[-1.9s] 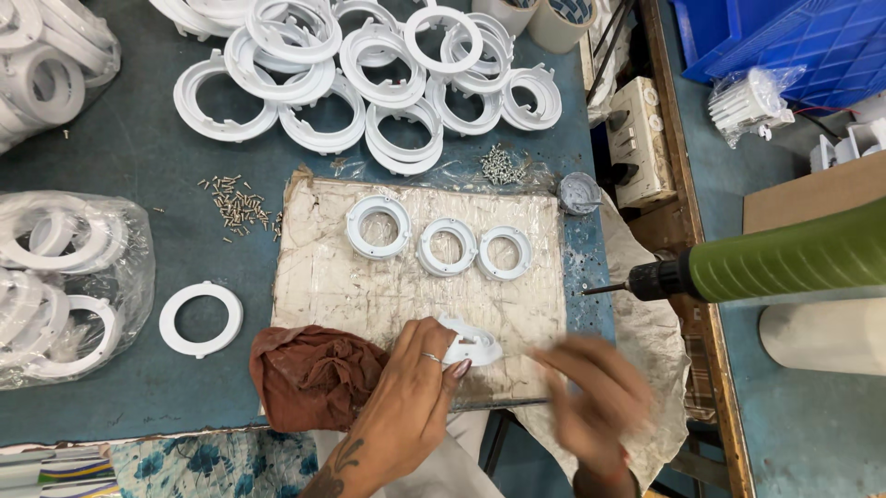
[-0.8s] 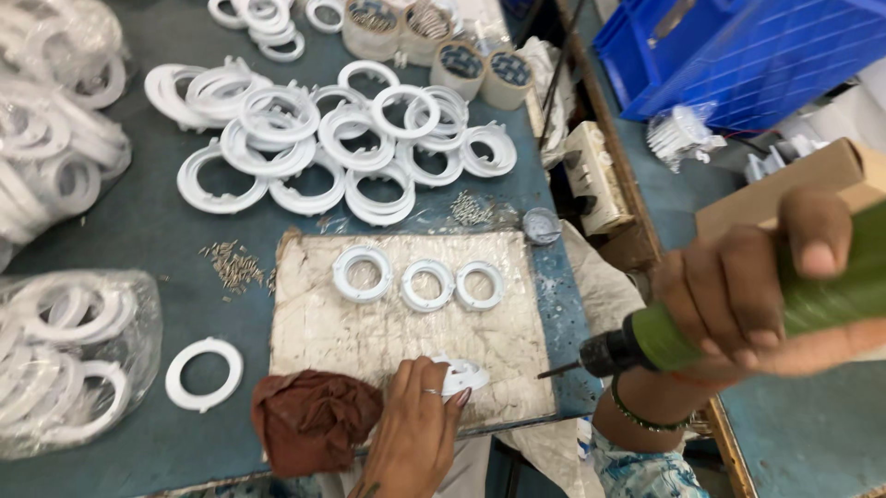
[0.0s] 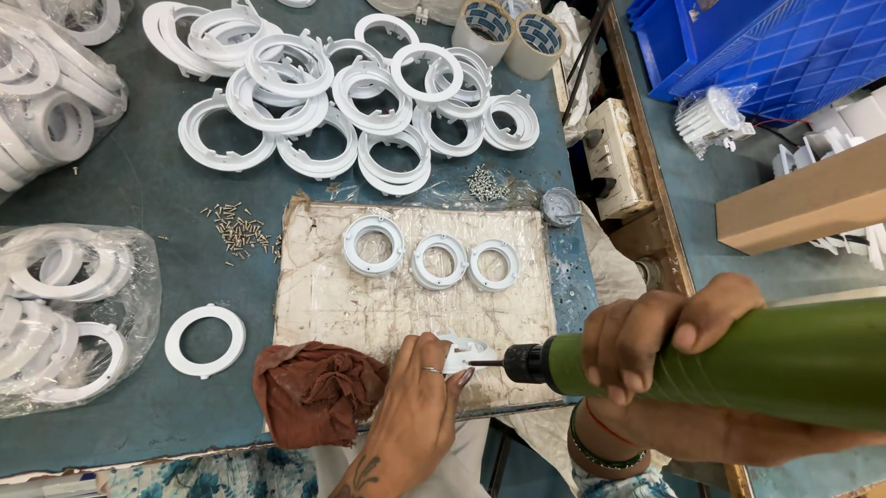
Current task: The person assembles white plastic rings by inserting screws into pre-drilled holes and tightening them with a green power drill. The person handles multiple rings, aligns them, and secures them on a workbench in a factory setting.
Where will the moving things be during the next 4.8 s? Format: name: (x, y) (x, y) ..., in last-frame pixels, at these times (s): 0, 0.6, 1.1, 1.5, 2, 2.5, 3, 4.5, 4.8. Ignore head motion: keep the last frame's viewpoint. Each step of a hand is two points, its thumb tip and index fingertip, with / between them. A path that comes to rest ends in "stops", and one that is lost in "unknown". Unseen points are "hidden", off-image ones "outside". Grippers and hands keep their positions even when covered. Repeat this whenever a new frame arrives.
green power drill: (761, 364) (750, 370) (743, 379) (737, 378) (741, 386) (733, 384) (739, 386) (852, 200) (852, 200)
left hand: (456, 375)/(448, 351) (456, 373)/(447, 349) (460, 370)/(449, 350) (466, 373)/(456, 354) (468, 374)/(458, 359) (468, 371)/(456, 358) (468, 373)/(456, 358) (435, 354)/(452, 341) (421, 344)/(443, 334)
right hand: outside/(690, 342) outside/(691, 348) (878, 443)/(688, 349) (872, 448)/(684, 355) (866, 450)/(665, 353) (860, 443)/(653, 349) (865, 422)/(643, 350) (496, 337)/(489, 320) (492, 345)/(481, 324)

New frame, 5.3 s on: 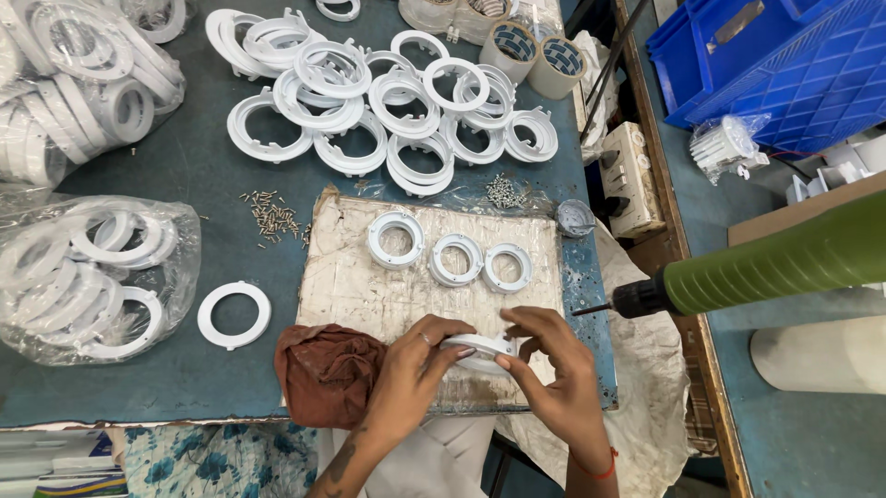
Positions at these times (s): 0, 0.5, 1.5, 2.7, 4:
green power drill: (803, 256) (803, 256) outside (778, 347) (770, 342)
left hand: (459, 347)/(467, 326) (480, 359)/(477, 314) (483, 361)/(482, 325) (495, 360)/(491, 327) (486, 359)/(490, 327)
right hand: (494, 358)/(501, 314) (502, 356)/(502, 323) outside/(826, 178) outside/(735, 329) outside/(702, 316)

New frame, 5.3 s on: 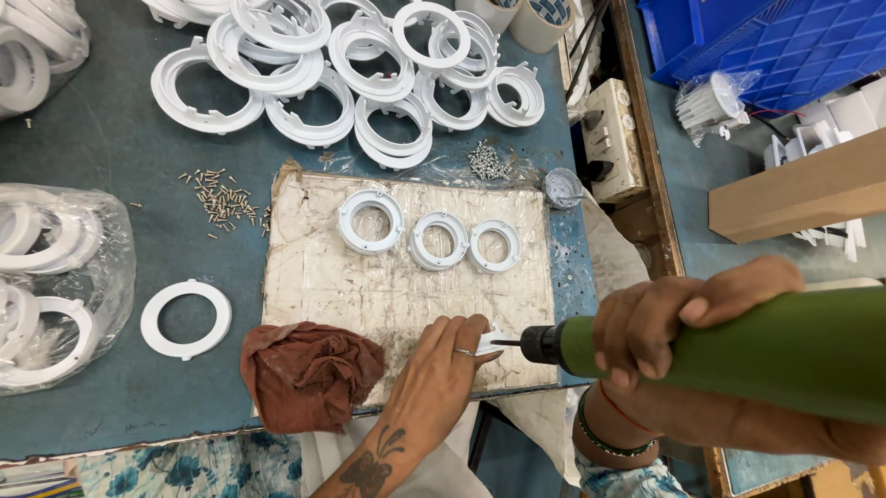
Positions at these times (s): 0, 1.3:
green power drill: (759, 349) (866, 188)
white plastic ring assembly: (480, 342) (441, 346)
left hand: (467, 357)/(477, 319) (420, 328)/(430, 311)
right hand: (874, 397)/(700, 317) (465, 340)/(462, 313)

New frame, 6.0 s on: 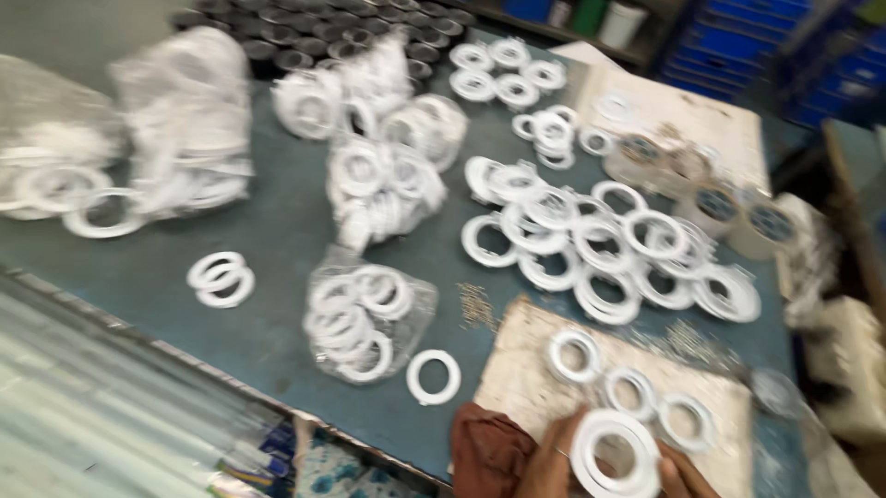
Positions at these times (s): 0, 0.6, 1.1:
left hand: (608, 479)/(589, 410) outside/(592, 405) outside/(593, 402)

